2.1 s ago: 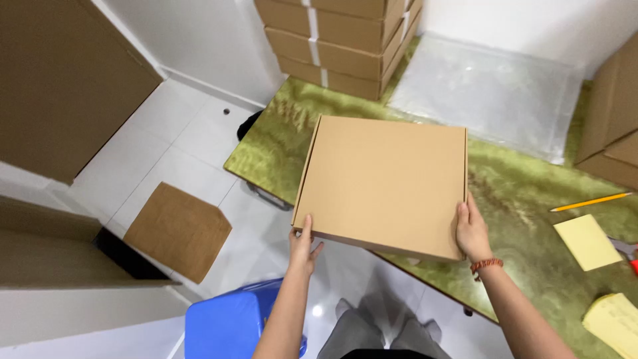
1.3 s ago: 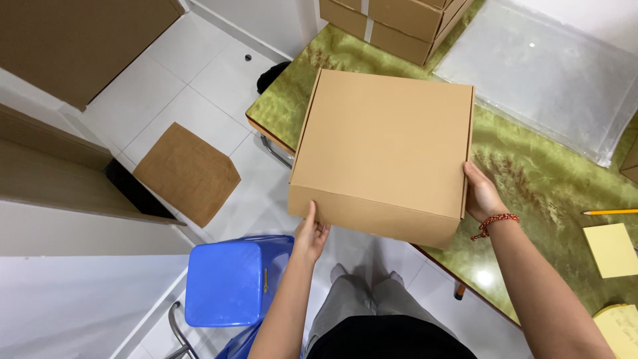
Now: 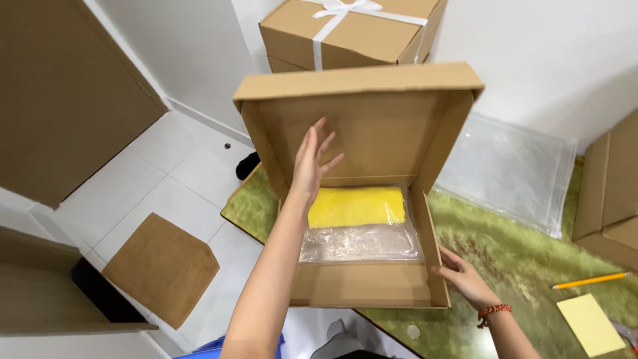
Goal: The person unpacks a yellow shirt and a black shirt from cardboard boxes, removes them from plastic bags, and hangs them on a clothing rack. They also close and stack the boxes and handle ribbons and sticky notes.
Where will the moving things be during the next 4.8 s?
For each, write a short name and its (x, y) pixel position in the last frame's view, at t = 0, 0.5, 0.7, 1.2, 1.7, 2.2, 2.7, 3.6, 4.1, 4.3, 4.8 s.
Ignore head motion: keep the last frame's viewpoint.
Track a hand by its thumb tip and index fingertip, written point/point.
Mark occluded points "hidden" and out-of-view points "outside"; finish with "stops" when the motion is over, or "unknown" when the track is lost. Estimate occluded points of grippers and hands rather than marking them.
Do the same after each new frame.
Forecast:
clear plastic zip bag: (359, 231) (358, 234) (356, 232) (358, 238) (368, 208) (366, 223) (400, 249) (363, 275) (358, 281) stops
yellow polo shirt with black trim: (357, 206) (357, 206) (354, 207) (358, 215) (361, 206) (359, 204) (357, 210) (357, 239) stops
left hand: (312, 130)/(324, 118) (311, 226)/(304, 218) (308, 246)/(293, 237) (307, 246)/(289, 237) (295, 209)/(283, 180) (294, 207)/(282, 167) (292, 249)/(296, 205) (271, 352)/(281, 336) outside outside outside
right hand: (434, 268)/(435, 243) (408, 246)/(415, 220) (395, 262)/(407, 221) (408, 256)/(407, 218) (427, 198)/(434, 184) (447, 186)/(443, 183) (512, 227)/(487, 220) (511, 335)/(504, 325) (513, 341)/(507, 327) stops

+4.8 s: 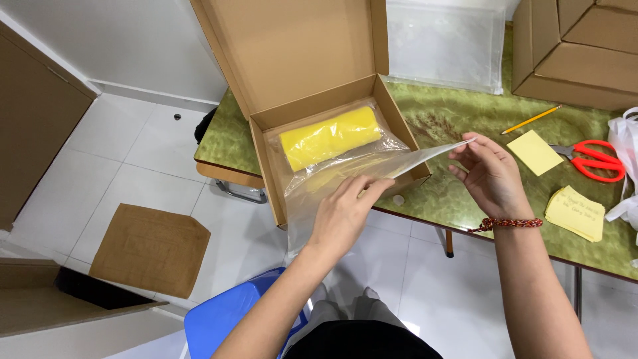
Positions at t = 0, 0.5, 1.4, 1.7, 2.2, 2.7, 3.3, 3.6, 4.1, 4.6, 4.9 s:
clear plastic zip bag: (341, 172) (340, 170) (357, 181) (366, 181) (362, 190) (362, 179) (373, 132) (384, 121) (332, 161) (327, 180) (317, 177)
yellow polo shirt with black trim: (330, 138) (330, 138) (330, 138) (330, 138) (330, 138) (329, 132) (311, 115) (318, 113) (323, 145) (368, 192) (405, 228)
left hand: (351, 209)/(388, 182) (366, 195)/(376, 189) (301, 212)/(308, 157) (297, 224)/(303, 162) (242, 208)/(228, 162) (252, 160)/(253, 137) (276, 155)/(278, 148) (282, 151)/(285, 152) (229, 149)/(229, 151) (230, 154)/(228, 152) (217, 167)/(219, 166)
right hand: (470, 145)/(464, 137) (445, 158)/(456, 127) (400, 198)/(381, 184) (330, 195)/(332, 164) (336, 174)/(329, 141) (325, 164)/(304, 127) (301, 123)/(307, 105) (304, 110)/(313, 114) (311, 141)/(318, 152) (350, 192)/(356, 198) (398, 222)/(396, 224)

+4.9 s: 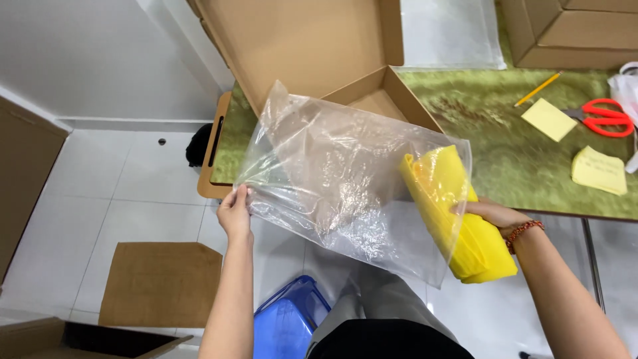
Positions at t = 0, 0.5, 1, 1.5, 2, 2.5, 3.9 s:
clear plastic zip bag: (349, 179) (357, 183) (391, 192) stops
yellow polo shirt with black trim: (457, 214) (530, 209) (574, 228) (632, 281) outside (625, 249) outside
left hand: (244, 187)/(245, 186) (257, 209)/(260, 210) (392, 193)/(380, 177) (562, 226)/(637, 194) (597, 240)/(580, 231) (534, 210)/(531, 218) (624, 241)/(620, 233)
right hand: (452, 210)/(443, 212) (535, 207)/(532, 194) (594, 231)/(564, 208) outside/(614, 248) outside outside outside

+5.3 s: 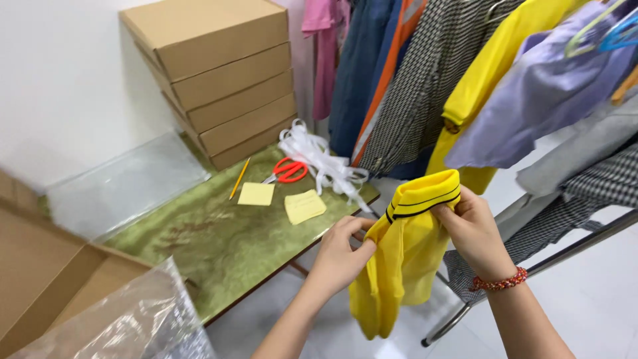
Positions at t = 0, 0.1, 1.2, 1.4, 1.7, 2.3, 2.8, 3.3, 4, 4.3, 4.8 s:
yellow polo shirt with black trim: (404, 249) (418, 238) (493, 126) (489, 118) (472, 115) (479, 127) (489, 127) (495, 135) (484, 212) (503, 229) (491, 230)
left hand: (369, 243)/(380, 229) (402, 221)/(407, 213) (491, 115)/(490, 124) (482, 110)/(487, 117) (473, 98)/(483, 106) (476, 114)/(478, 121) (482, 118)/(492, 126) (486, 127)/(491, 135) (514, 169)/(537, 168) (528, 174)/(535, 185) (530, 179)/(542, 184)
right hand: (431, 203)/(425, 197) (450, 195)/(445, 186) outside outside outside outside outside outside outside outside outside

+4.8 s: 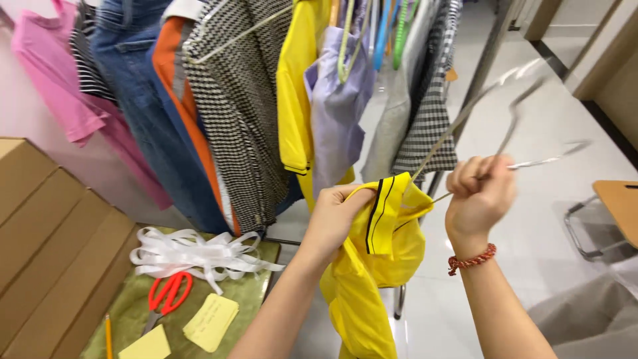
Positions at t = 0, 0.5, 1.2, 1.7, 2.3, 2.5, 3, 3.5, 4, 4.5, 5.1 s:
yellow polo shirt with black trim: (374, 254) (337, 235) (362, 252) (375, 268) (376, 247) (380, 240) (386, 248) (367, 241) (363, 244) (362, 244) (390, 258)
silver wire hanger: (469, 140) (398, 191) (405, 195) (388, 203) (379, 192) (374, 185) (373, 183) (360, 179) (335, 193) (348, 184) (364, 193)
left hand: (372, 192)/(381, 189) (293, 193)/(305, 191) (253, 197)/(258, 218) (318, 219)/(328, 215) (320, 185)/(328, 180) (316, 176)/(324, 170) (321, 182)/(328, 175) (307, 177)/(314, 172) (291, 197)/(297, 191) (298, 185)/(305, 177) (305, 189)/(306, 180)
right hand: (513, 158)/(486, 172) (435, 171)/(430, 175) (464, 157)/(478, 195) (405, 192)/(404, 189) (460, 197)/(451, 205) (477, 210)/(474, 233) (508, 195)/(505, 206) (504, 201)/(476, 211) (483, 194)/(485, 210) (494, 205)/(478, 203) (470, 235)/(455, 235)

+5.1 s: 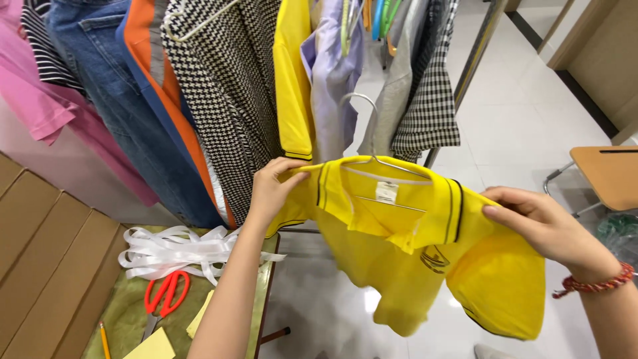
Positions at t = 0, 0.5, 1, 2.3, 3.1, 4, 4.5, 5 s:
yellow polo shirt with black trim: (404, 239) (412, 242) (386, 219) (269, 86) (265, 74) (284, 43) hidden hidden
silver wire hanger: (379, 175) (392, 170) (318, 126) outside outside outside hidden hidden
left hand: (308, 174)/(309, 166) (283, 166)/(287, 161) (261, 130)/(260, 125) (219, 133)/(231, 121) (295, 86)/(283, 35) (293, 87)/(283, 54) (222, 233)/(218, 218) outside
right hand: (486, 210)/(469, 211) (521, 224)/(496, 220) (459, 211)/(410, 188) outside (334, 45)/(332, 8) (322, 64)/(328, 2) (160, 221)/(136, 213) outside

